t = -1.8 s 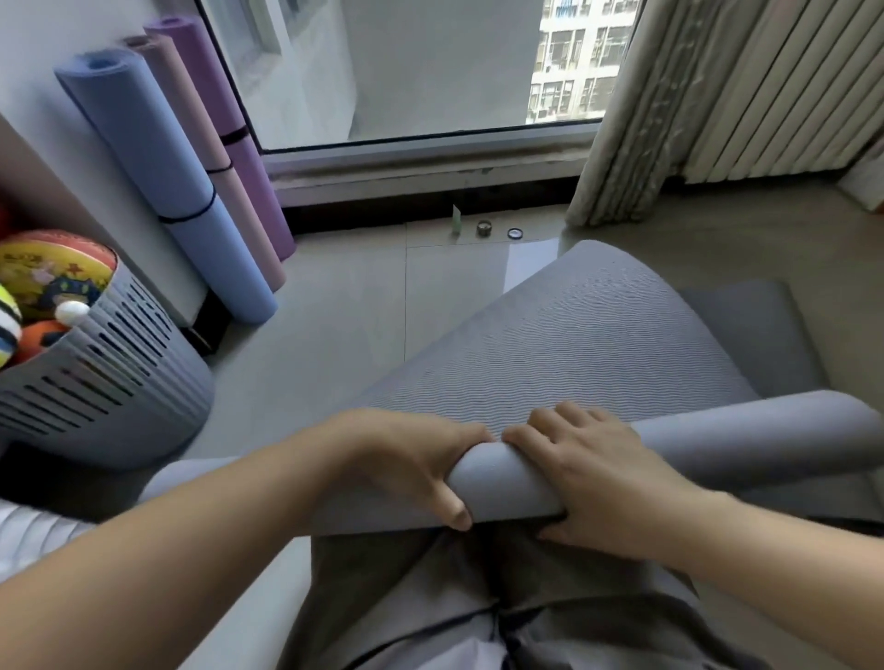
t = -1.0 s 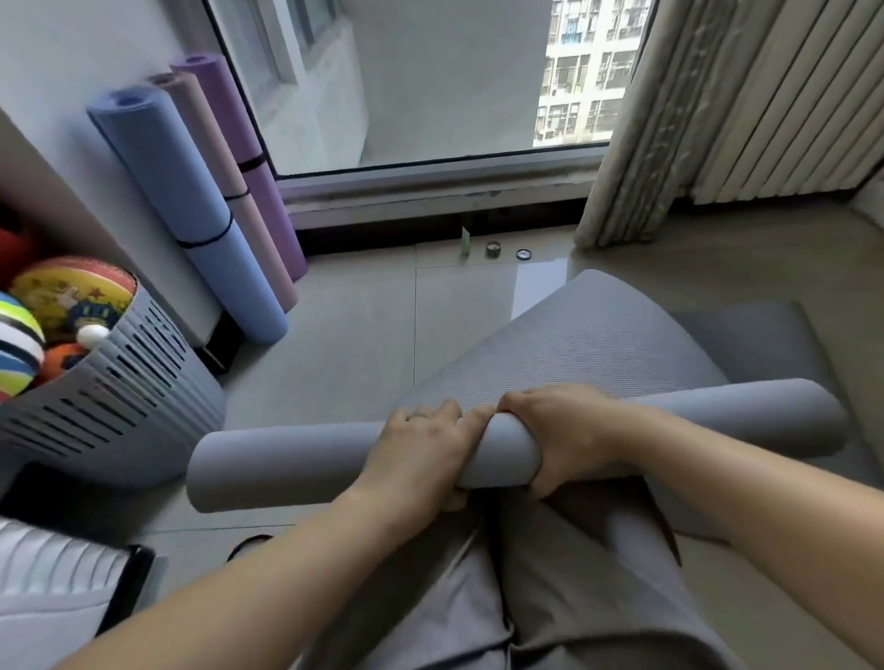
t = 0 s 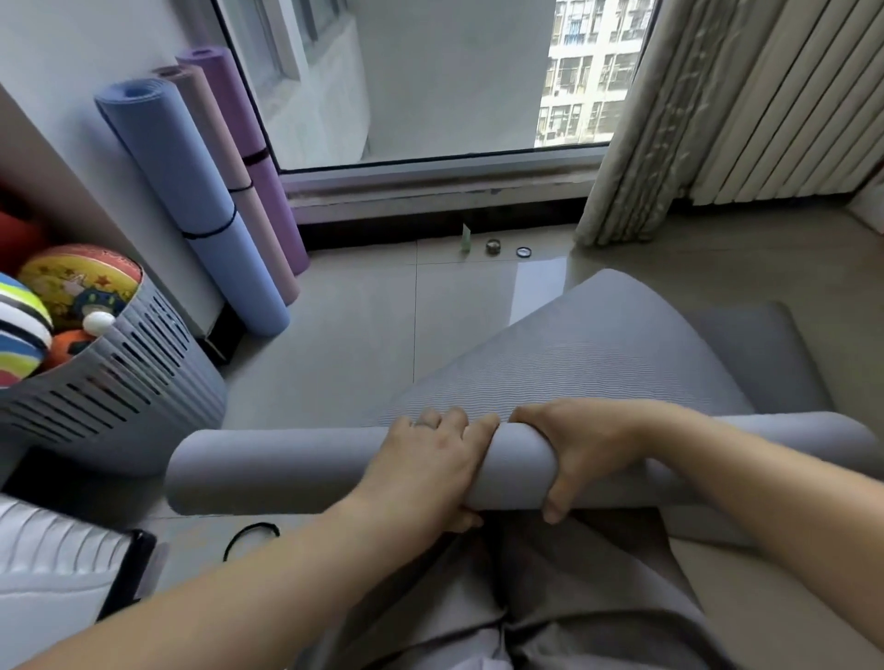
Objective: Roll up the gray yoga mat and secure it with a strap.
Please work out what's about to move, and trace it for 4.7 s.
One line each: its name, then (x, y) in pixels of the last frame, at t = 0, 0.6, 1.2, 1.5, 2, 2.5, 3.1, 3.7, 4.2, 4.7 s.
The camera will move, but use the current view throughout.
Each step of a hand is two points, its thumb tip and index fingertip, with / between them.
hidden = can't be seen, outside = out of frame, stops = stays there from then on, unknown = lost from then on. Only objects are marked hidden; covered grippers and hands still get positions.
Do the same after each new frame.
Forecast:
gray yoga mat: (514, 460) (515, 426) (520, 485) (521, 464) (513, 430) (522, 485) (520, 451) (527, 387) (493, 203) (470, 200)
left hand: (480, 506)/(502, 406) (464, 458)/(499, 375) (479, 528)/(516, 461) (477, 510)/(519, 403) (469, 473)/(506, 378) (473, 530)/(520, 450) (471, 503)/(511, 393) (477, 448)/(500, 398) (417, 144)/(455, 179) (412, 143)/(425, 170)
right hand: (538, 516)/(503, 438) (533, 476)/(497, 397) (543, 570)/(506, 428) (540, 525)/(506, 428) (529, 476)/(508, 398) (556, 550)/(513, 462) (539, 506)/(501, 415) (538, 419)/(508, 338) (501, 228)/(486, 141) (501, 237)/(493, 137)

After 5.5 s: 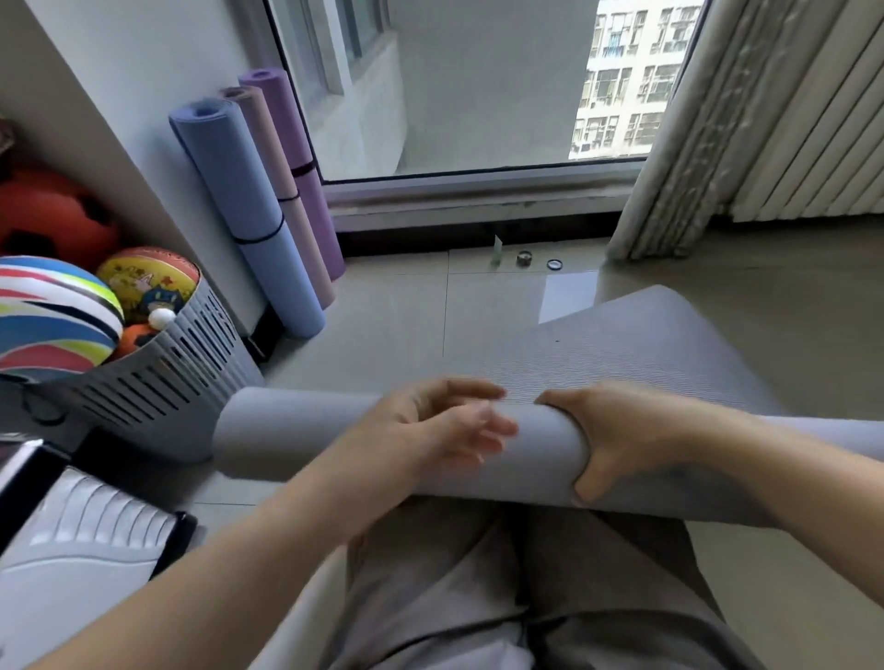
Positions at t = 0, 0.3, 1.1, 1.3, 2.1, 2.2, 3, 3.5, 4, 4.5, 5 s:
gray yoga mat: (539, 449) (530, 469) (542, 428) (538, 495) (522, 443) (527, 421) (535, 435) (537, 394) (538, 483) (535, 446) (535, 424)
left hand: (505, 412)/(506, 393) (508, 523)/(524, 411) (503, 462)/(542, 377) (499, 545)/(540, 458) (479, 485)/(518, 379) (486, 464)/(526, 355) (494, 488)/(528, 379) (497, 424)/(536, 336) (492, 521)/(528, 446) (496, 499)/(525, 383) (500, 466)/(534, 348)
right hand: (569, 494)/(528, 421) (565, 516)/(516, 438) (583, 464)/(531, 399) (574, 552)/(521, 458) (540, 502)/(514, 392) (548, 474)/(520, 367) (552, 477)/(513, 391) (568, 440)/(536, 338) (574, 560)/(525, 409) (549, 492)/(510, 398) (567, 477)/(527, 370)

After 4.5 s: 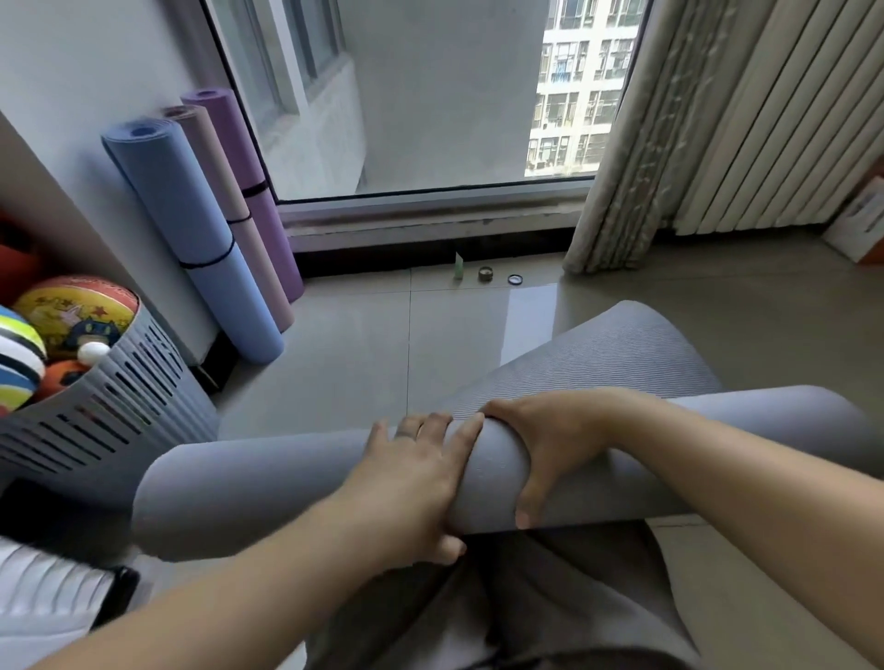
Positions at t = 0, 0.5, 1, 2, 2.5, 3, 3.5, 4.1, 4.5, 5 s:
gray yoga mat: (497, 472) (495, 452) (495, 488) (499, 513) (496, 460) (478, 377) (469, 508) (472, 450) (486, 460) (481, 464)
left hand: (460, 533)/(485, 408) (460, 500)/(490, 373) (454, 517)/(483, 438) (457, 563)/(503, 448) (460, 510)/(485, 398) (430, 411)/(473, 303) (439, 551)/(476, 434) (449, 498)/(463, 371) (464, 507)/(487, 375) (459, 478)/(479, 379)
right hand: (513, 522)/(471, 423) (529, 507)/(485, 395) (525, 578)/(479, 429) (525, 590)/(484, 442) (510, 516)/(479, 406) (476, 438)/(467, 317) (491, 585)/(452, 434) (499, 517)/(465, 382) (518, 520)/(480, 395) (512, 534)/(462, 391)

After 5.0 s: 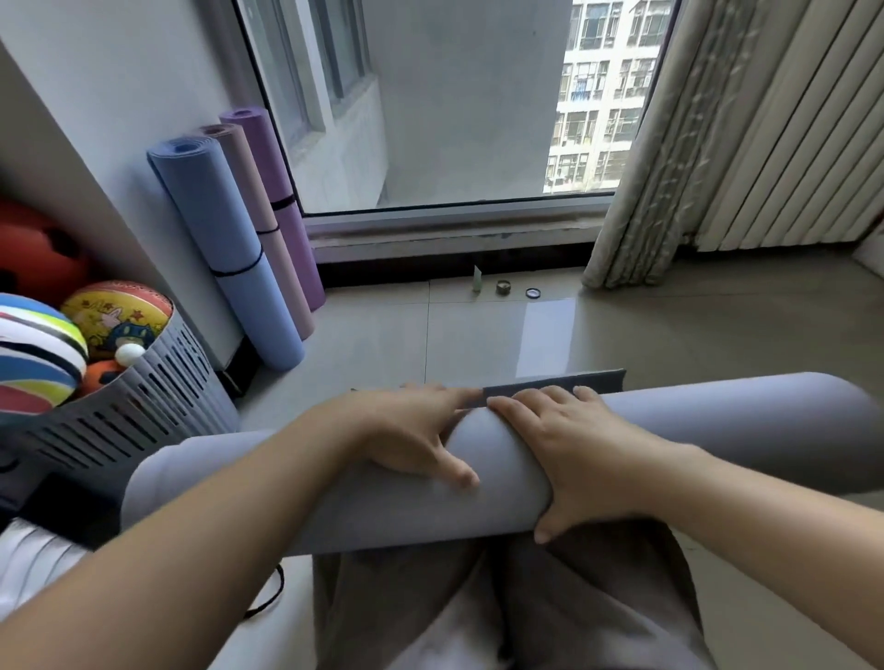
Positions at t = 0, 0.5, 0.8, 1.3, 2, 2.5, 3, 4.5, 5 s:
gray yoga mat: (500, 470) (485, 402) (518, 539) (495, 473) (499, 492) (491, 462) (495, 450) (490, 480) (498, 438)
left hand: (478, 482)/(498, 386) (443, 451)/(487, 303) (461, 596)/(524, 446) (452, 491)/(493, 380) (460, 537)/(510, 400) (452, 494)/(482, 368) (461, 494)/(502, 367) (456, 539)/(489, 403) (473, 497)/(498, 367)
right hand: (530, 540)/(482, 397) (528, 458)/(477, 331) (556, 616)/(498, 457) (514, 525)/(483, 415) (518, 561)/(472, 423) (512, 529)/(487, 396) (513, 511)/(491, 388) (508, 570)/(479, 401) (506, 493)/(486, 351)

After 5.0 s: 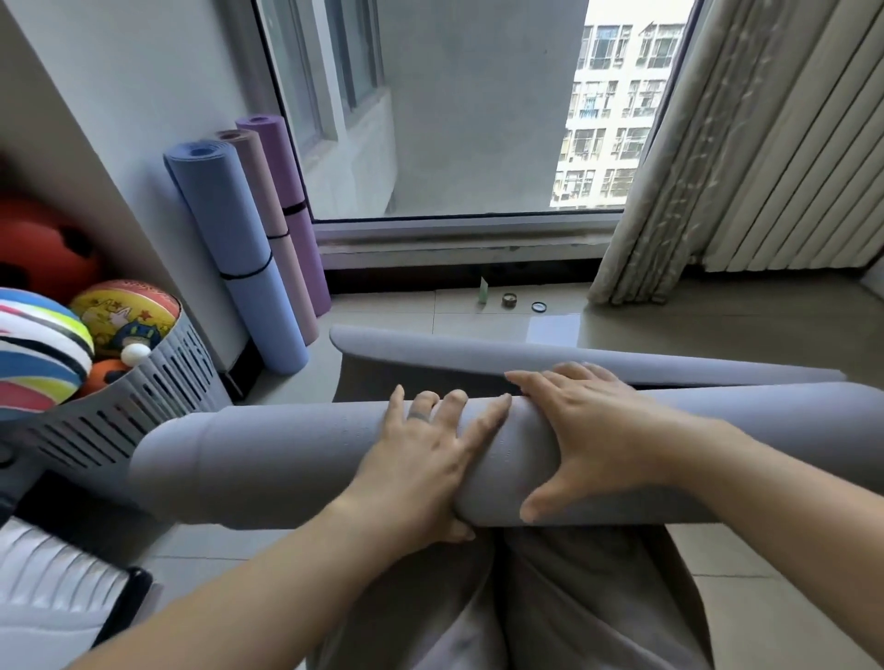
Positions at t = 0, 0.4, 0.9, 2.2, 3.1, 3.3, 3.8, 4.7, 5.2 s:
gray yoga mat: (508, 456) (508, 438) (514, 517) (550, 415) (570, 228) (517, 296) (486, 317) (496, 323) (486, 355)
left hand: (480, 516)/(511, 384) (480, 473)/(500, 373) (484, 556)/(511, 428) (536, 458)/(538, 346) (497, 255)/(495, 259) (457, 275)/(467, 294) (427, 261)/(444, 284) (460, 252)/(460, 286) (477, 304)/(467, 322)
right hand: (516, 514)/(498, 367) (532, 499)/(510, 376) (561, 579)/(512, 443) (595, 368)/(598, 348) (534, 267)/(601, 234) (496, 342)/(552, 286) (572, 241)/(522, 290) (551, 204)/(510, 254) (518, 265)/(491, 309)

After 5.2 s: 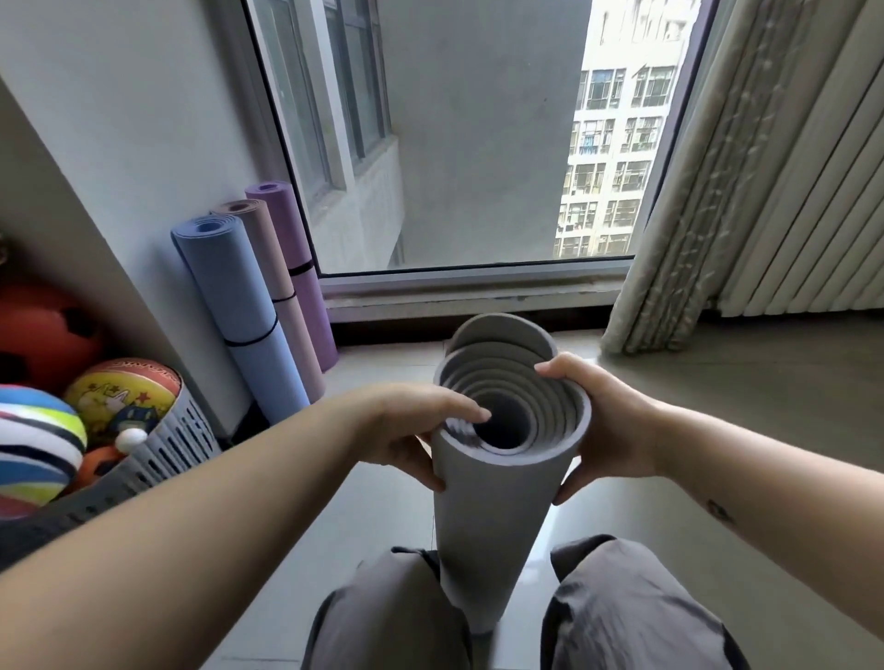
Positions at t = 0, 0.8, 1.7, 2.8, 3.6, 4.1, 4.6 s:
gray yoga mat: (500, 477) (487, 484) (501, 486) (424, 470) (363, 521) (371, 513) (414, 448)
black elastic strap loop: hidden outside hidden hidden outside (247, 666) (253, 455)
left hand: (488, 419)/(478, 433) (471, 435)/(463, 436) (485, 426)/(439, 404) (335, 437)/(335, 414) outside (271, 666)/(279, 660) (305, 456)/(316, 447)
right hand: (532, 378)/(503, 417) (509, 363)/(497, 392) (495, 429)/(474, 396) (392, 429)/(380, 394) (308, 563)/(299, 567) (311, 550)/(307, 553) (383, 412)/(369, 420)

